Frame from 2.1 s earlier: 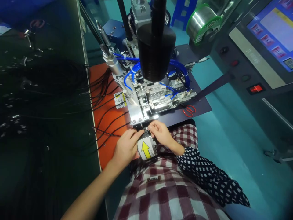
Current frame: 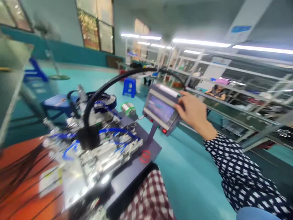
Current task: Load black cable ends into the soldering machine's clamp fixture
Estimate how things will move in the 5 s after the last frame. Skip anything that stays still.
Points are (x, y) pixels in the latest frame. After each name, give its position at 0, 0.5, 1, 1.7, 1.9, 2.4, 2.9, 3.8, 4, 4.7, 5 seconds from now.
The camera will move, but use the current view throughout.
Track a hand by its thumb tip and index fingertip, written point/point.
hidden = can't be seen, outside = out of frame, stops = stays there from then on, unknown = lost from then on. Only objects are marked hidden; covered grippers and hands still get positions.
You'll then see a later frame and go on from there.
right hand: (178, 106)/(181, 105) (112, 190)/(112, 192) (96, 191)/(100, 196) (96, 191)/(100, 197) (96, 191)/(99, 197) (96, 192)/(99, 197) (111, 183)/(112, 190) (118, 186)/(122, 189) (114, 196)/(120, 199) unknown

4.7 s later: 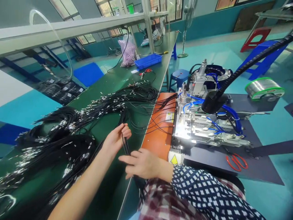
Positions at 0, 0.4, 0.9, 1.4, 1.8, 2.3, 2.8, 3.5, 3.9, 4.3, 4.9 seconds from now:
bunch of black cables: (125, 139) (135, 143) (155, 142) (151, 142) (154, 147) (166, 162) (167, 168) (165, 170) (171, 171) stops
left hand: (125, 125)/(127, 127) (136, 134)/(142, 126) (138, 122)/(142, 123) (135, 130)/(141, 127) (125, 155)/(119, 159) (165, 168)/(169, 169) (158, 171)/(162, 170) (160, 174)/(164, 171) (179, 158)/(180, 162) (178, 159)/(178, 160) (179, 156)/(180, 158)
right hand: (126, 177)/(129, 168) (132, 171)/(136, 162) (159, 136)/(151, 147) (170, 161)/(164, 158) (171, 171)/(165, 160) (177, 188)/(176, 169) (186, 195)/(178, 176) (186, 163)/(181, 166) (188, 164)/(186, 160) (185, 159)/(185, 162) (188, 155)/(188, 159)

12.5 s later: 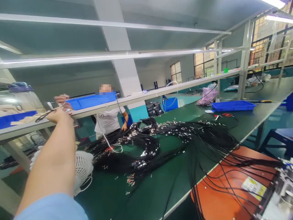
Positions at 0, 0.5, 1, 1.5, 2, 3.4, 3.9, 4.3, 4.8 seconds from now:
bunch of black cables: (194, 186) (194, 186) outside outside stops
black cable: hidden hidden hidden (215, 214) (220, 212) (217, 207) stops

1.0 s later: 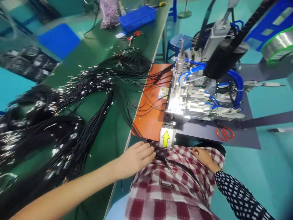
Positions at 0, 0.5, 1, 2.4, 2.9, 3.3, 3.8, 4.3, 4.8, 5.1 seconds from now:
bunch of black cables: (151, 147) (158, 146) stops
black cable: hidden (147, 134) (150, 130) (147, 128) stops
left hand: (151, 159)/(157, 156) (162, 140)/(167, 138) (165, 136)/(170, 136) (170, 134)/(170, 136) (169, 134)/(168, 135) (170, 135)/(168, 137) (169, 134)/(167, 136) stops
right hand: (194, 150)/(194, 152) (175, 164)/(172, 156) (174, 133)/(172, 135) (175, 134)/(173, 135) (176, 138)/(174, 135) (172, 135)/(172, 138) (171, 135)/(172, 137) (174, 136)/(173, 133) (174, 138)/(172, 133) (173, 139)/(171, 133)

